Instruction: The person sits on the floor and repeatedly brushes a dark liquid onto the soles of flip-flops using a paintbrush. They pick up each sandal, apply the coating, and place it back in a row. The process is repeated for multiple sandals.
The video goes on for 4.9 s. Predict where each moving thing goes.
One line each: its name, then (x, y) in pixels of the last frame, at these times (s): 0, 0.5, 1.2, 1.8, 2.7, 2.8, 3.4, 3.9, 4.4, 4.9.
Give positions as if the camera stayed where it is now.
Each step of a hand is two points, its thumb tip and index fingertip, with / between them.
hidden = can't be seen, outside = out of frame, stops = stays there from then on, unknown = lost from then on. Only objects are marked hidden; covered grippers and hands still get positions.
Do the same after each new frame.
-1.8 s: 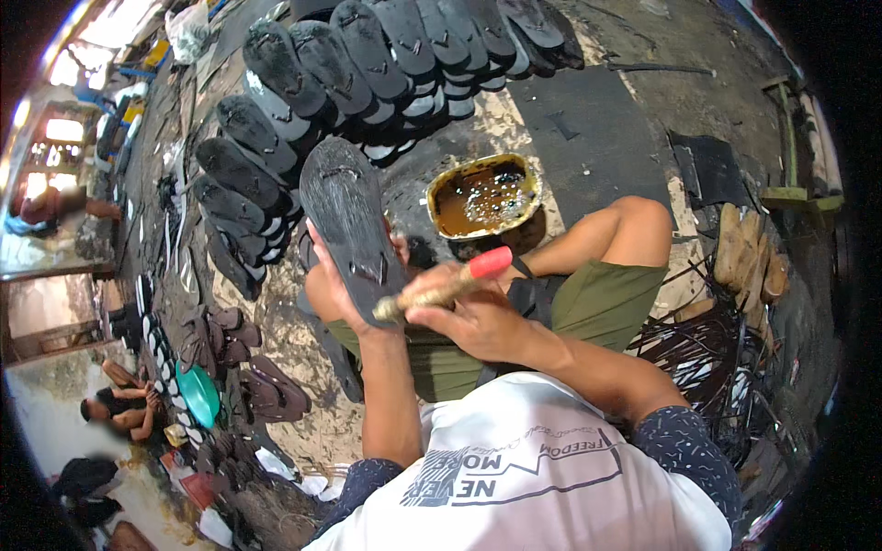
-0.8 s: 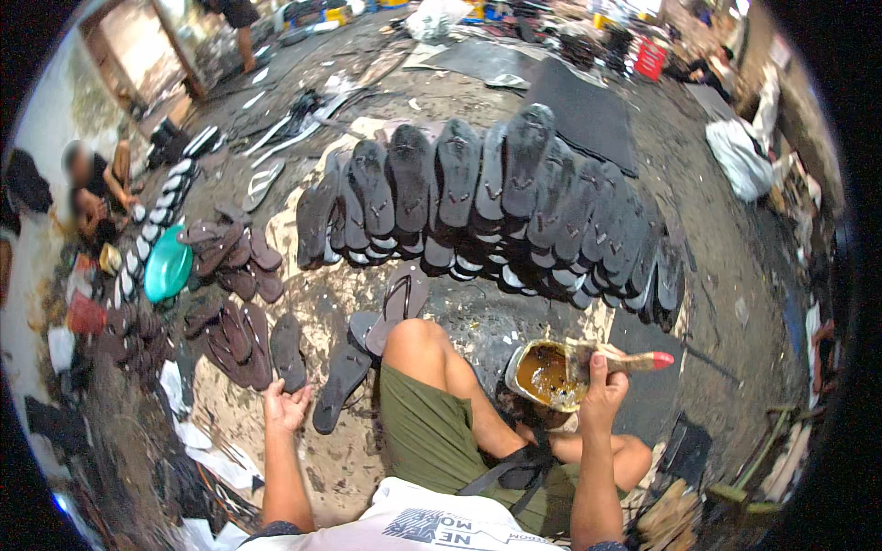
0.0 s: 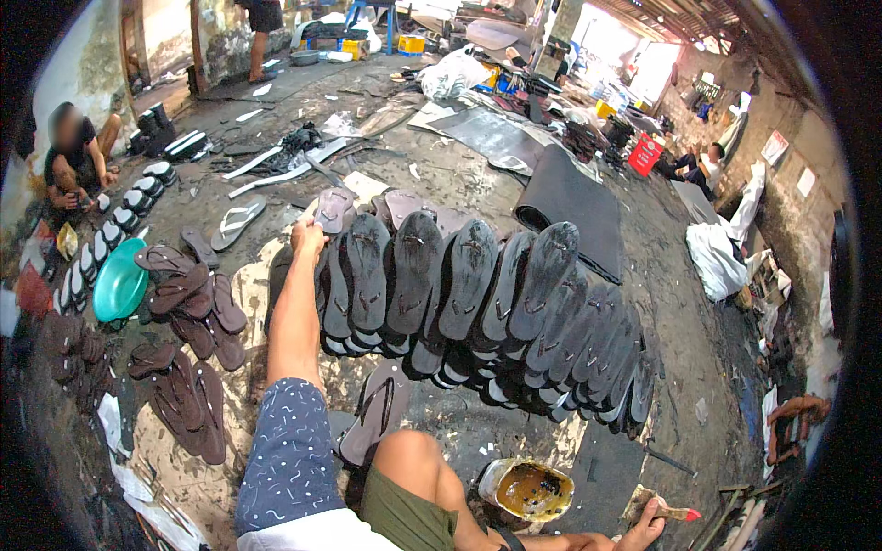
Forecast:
paintbrush with red-tipped handle: (659, 510) (642, 490) (620, 495) (596, 493) (629, 473) (600, 484) (635, 476) outside (512, 542) (627, 496)
brown flip-flop with dark sole: (375, 410) (375, 410) (333, 405) (309, 416) (511, 504) (516, 496) (498, 509) (508, 448) (495, 446) (274, 413)
left hand: (325, 231)/(323, 227) (312, 242)/(303, 233) (316, 435)/(307, 403) (319, 408)/(320, 393) (491, 485)/(514, 474) (495, 481)/(520, 476) (471, 500)/(500, 485) (487, 440)/(519, 422) (469, 446)/(496, 427) (237, 420)/(263, 416)
right hand: (657, 503)/(651, 500) (639, 486)/(633, 485) (614, 492)/(607, 485) (585, 498)/(585, 489) (615, 479)/(614, 467) (573, 504)/(578, 489) (615, 481)/(616, 468) outside (493, 550)/(503, 539) (612, 490)/(612, 479)

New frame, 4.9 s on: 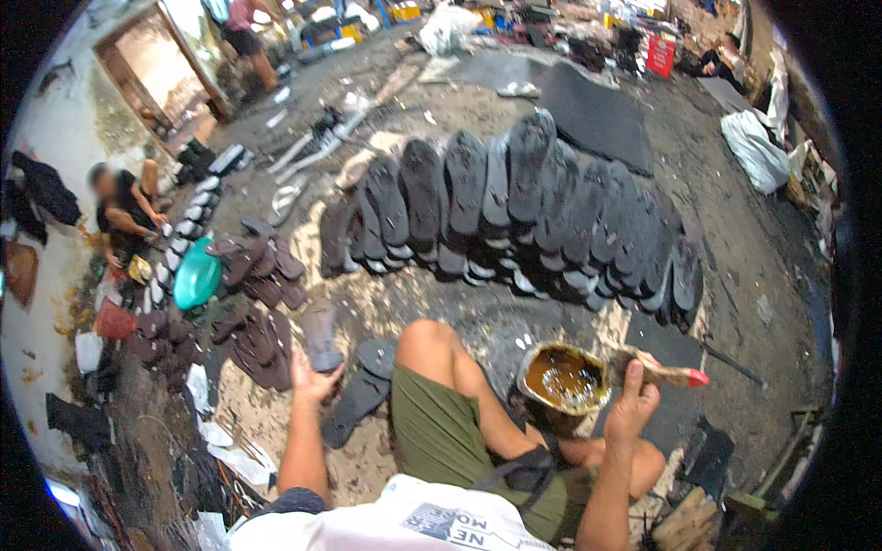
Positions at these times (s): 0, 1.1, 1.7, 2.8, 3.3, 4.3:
paintbrush with red-tipped handle: (656, 371) (709, 428) (663, 361) (654, 370) (649, 370) (566, 365)
brown flip-flop with dark sole: (322, 337) (415, 141) (392, 144) hidden hidden hidden
brown flip-flop with dark sole: (378, 358) hidden (376, 363) (394, 356) (404, 379) (411, 357)
left hand: (289, 346)/(313, 341) (406, 121)/(401, 123) (393, 390)/(359, 359) (406, 407)/(402, 376) (420, 423)/(415, 376) (413, 395)/(403, 355)
right hand: (636, 362)/(637, 351) (705, 417)/(701, 414) (653, 356)/(647, 354) (648, 367)/(644, 357) (637, 367)/(636, 354) (568, 375)/(575, 365)

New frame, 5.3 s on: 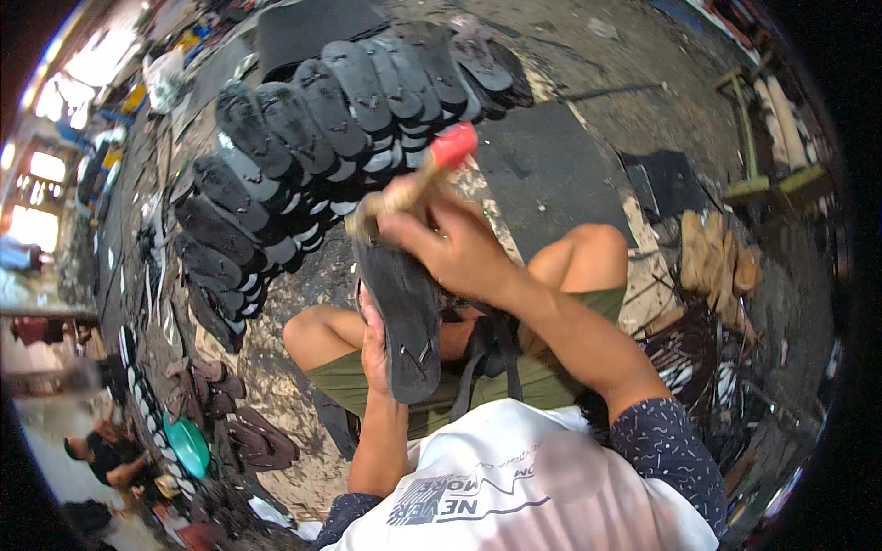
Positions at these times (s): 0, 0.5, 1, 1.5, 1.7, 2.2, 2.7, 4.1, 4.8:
paintbrush with red-tipped handle: (411, 186) (399, 186) (370, 218) (376, 229) (360, 191) (396, 296) (544, 155) (575, 137) (501, 156)
brown flip-flop with dark sole: (401, 310) (361, 299) (383, 294) (374, 289) (380, 301) (328, 294) (261, 385) hidden hidden
brown flip-flop with dark sole: (335, 417) (335, 417) (335, 417) (335, 417) (335, 417) (335, 417) (335, 417) hidden (289, 413)
left hand: (366, 313)/(371, 274) (326, 315)/(346, 272) (349, 283)/(342, 246) (346, 287)/(346, 249) (359, 307)/(352, 269) (313, 318)/(306, 287) (253, 407)/(264, 383) (365, 194)/(375, 206) (316, 423)/(306, 421)
right hand: (400, 226)/(394, 209) (381, 232)/(374, 218) (370, 274)/(368, 248) (364, 267)/(353, 242) (357, 242)/(353, 220) (378, 320)/(365, 303) (524, 155)/(520, 153) (562, 132)/(558, 136) (478, 178)/(480, 169)

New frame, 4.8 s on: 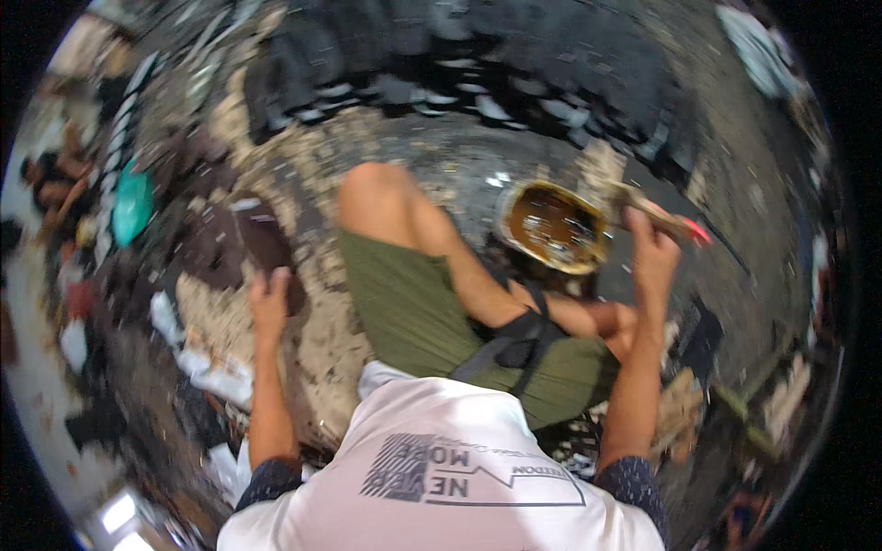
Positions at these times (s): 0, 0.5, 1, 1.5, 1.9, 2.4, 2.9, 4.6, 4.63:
paintbrush with red-tipped handle: (659, 216) (641, 226) (628, 173) (619, 214) (603, 213) (597, 175) (717, 259) (697, 233) (702, 231)
brown flip-flop with dark sole: (266, 248) (361, 223) (543, 258) (571, 284) (599, 273) (575, 261) (279, 195) hidden hidden
left hand: (286, 277)/(274, 266) (338, 256)/(330, 220) (447, 206)/(472, 174) (434, 226)/(471, 218) (459, 188)/(510, 179) (492, 193)/(509, 160) (243, 201)/(272, 183) (233, 226)/(208, 238) (233, 230)/(197, 246)
right hand: (632, 212)/(631, 204) (613, 233)/(621, 221) (598, 186)/(598, 173) (618, 217)/(609, 201) (572, 251)/(562, 223) (550, 212)/(566, 194) (707, 243)/(700, 231) (695, 223)/(691, 224) (700, 221)/(695, 221)

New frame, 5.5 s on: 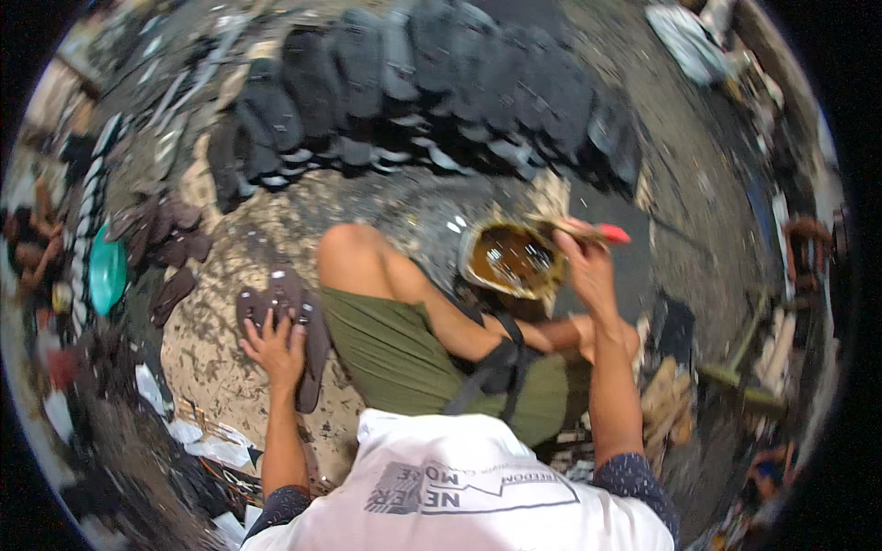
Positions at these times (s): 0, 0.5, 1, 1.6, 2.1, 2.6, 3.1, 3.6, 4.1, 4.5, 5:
paintbrush with red-tipped handle: (579, 230) (589, 252) (548, 210) (600, 221) (502, 336) (451, 329) (636, 261) (660, 284) (635, 266) (519, 240) (630, 259)
brown flip-flop with dark sole: (311, 347) (315, 278) (463, 276) (465, 277) (442, 207) (376, 200) (258, 277) (312, 56) (324, 57) stops
brown flip-flop with dark sole: (252, 317) (251, 327) (251, 327) (251, 327) (251, 327) (251, 327) (251, 327) (251, 327) (254, 322) (194, 271) (326, 258)
left hand: (299, 330)/(287, 316) (326, 305)/(309, 274) (417, 260)/(442, 230) (411, 273)/(421, 232) (392, 191)/(405, 159) (326, 195)/(364, 174) (248, 305)/(257, 296) (310, 110)/(299, 98) (265, 331)/(233, 327) (231, 289)/(198, 291) (333, 300)/(319, 273)
right hand: (564, 235)/(562, 224) (581, 260)/(577, 247) (516, 220)/(524, 205) (579, 221)/(574, 210) (462, 354)/(462, 332) (424, 356)/(422, 333) (627, 252)/(622, 246) (656, 274)/(649, 268) (626, 255)/(619, 247) (512, 254)/(518, 239) (625, 265)/(630, 258)

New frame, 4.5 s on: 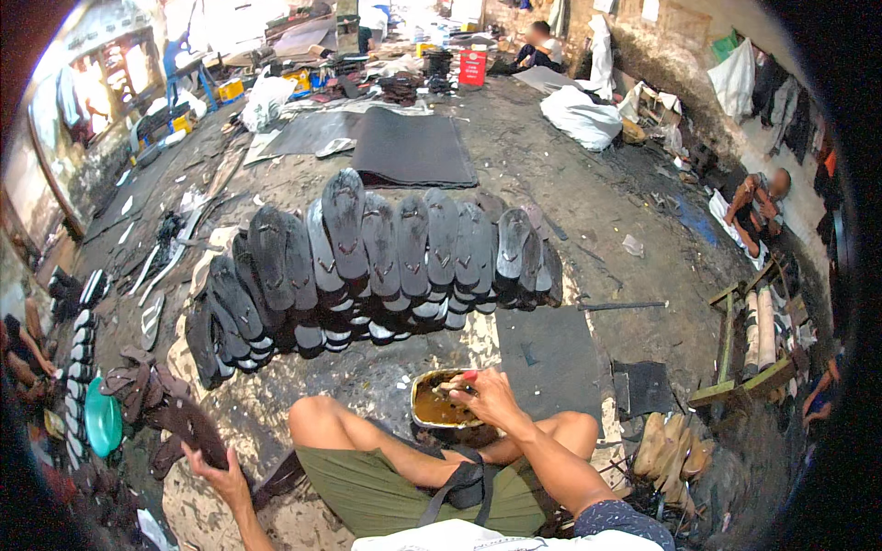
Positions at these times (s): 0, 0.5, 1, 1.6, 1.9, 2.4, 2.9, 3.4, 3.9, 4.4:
paintbrush with red-tipped handle: (458, 382) (559, 360) (453, 326) (483, 345) (440, 390) (382, 375) (549, 347) (573, 353) (590, 362) (470, 379)
brown flip-flop with dark sole: (193, 434) (298, 425) (399, 419) (400, 420) (373, 389) (371, 398) (244, 421) (292, 246) (305, 234) (305, 234)
brown flip-flop with dark sole: (280, 478) (280, 478) (280, 478) (280, 478) (280, 478) (280, 478) (280, 478) (280, 478) (280, 478) (274, 453)
left hand: (226, 451)/(198, 450) (310, 457)/(296, 437) (362, 408)/(399, 396) (361, 430)/(380, 401) (332, 394)/(366, 370) (332, 395)/(345, 369) (224, 437)/(247, 429) (284, 303)/(281, 293) (276, 457)/(245, 426) (275, 471)/(259, 459)
right hand: (454, 395)/(458, 381) (556, 368)/(560, 360) (422, 345)/(426, 332) (460, 359)/(461, 344) (414, 419)/(416, 406) (369, 400)/(367, 385) (521, 351)/(526, 337) (553, 351)/(551, 346) (576, 361)/(573, 351) (462, 389)/(463, 380)

